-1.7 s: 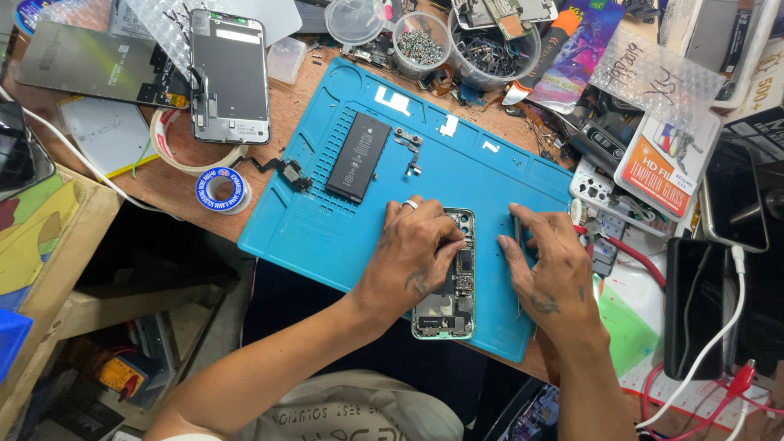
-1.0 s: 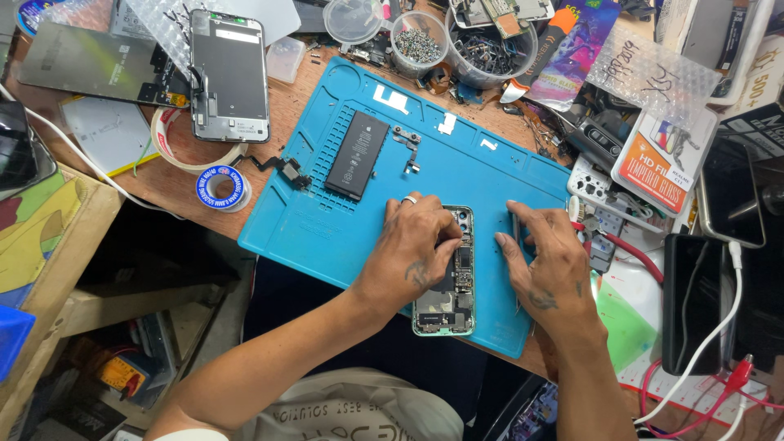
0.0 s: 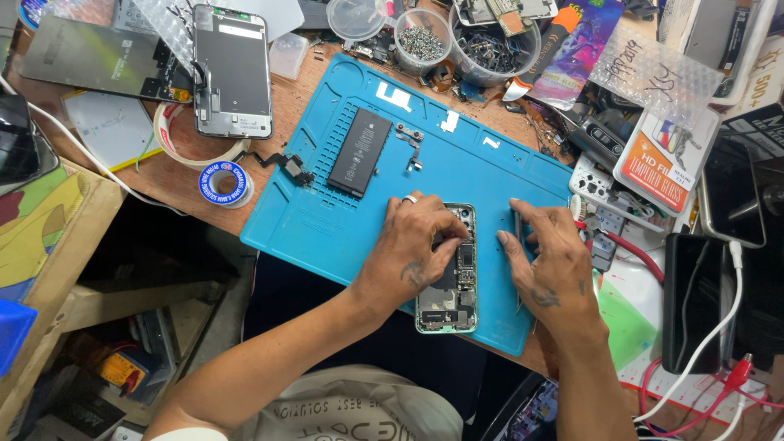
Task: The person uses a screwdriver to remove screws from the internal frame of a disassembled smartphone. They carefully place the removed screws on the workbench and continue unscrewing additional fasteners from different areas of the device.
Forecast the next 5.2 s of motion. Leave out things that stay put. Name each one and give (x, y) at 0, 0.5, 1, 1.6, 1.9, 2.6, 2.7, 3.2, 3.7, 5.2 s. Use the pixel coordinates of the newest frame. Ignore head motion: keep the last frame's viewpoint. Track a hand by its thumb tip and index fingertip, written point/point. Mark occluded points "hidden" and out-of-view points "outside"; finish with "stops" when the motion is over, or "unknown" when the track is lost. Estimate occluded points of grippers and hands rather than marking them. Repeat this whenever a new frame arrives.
small silver metal bracket: hidden (472, 235) (523, 142) hidden hidden (516, 151) stops
left hand: (460, 243)/(463, 241) (474, 243)/(471, 237) (524, 143)/(520, 138) (510, 145)/(512, 143) (503, 144)/(508, 146) (513, 136)/(524, 130) (498, 162)/(508, 155) (452, 246)/(452, 237) (452, 247)/(450, 240) (438, 232)/(449, 216)
right hand: (499, 237)/(514, 200) (504, 238)/(519, 203) (509, 235)/(520, 202) (509, 236)/(522, 203) (507, 238)/(520, 203) (509, 236)/(523, 202) (510, 238)/(524, 201) (509, 237)/(532, 198) (479, 243)/(488, 213) (474, 238)/(488, 211)

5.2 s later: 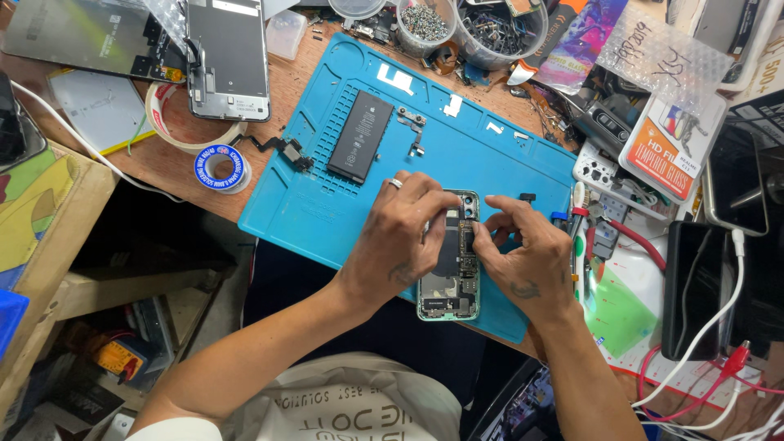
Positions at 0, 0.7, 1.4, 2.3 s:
left hand: (442, 219)/(453, 203) (410, 200)/(433, 185) (416, 198)/(432, 184) (425, 208)/(435, 183)
right hand: (478, 226)/(492, 199) (491, 229)/(489, 197) (476, 216)/(475, 182) (491, 224)/(490, 215)

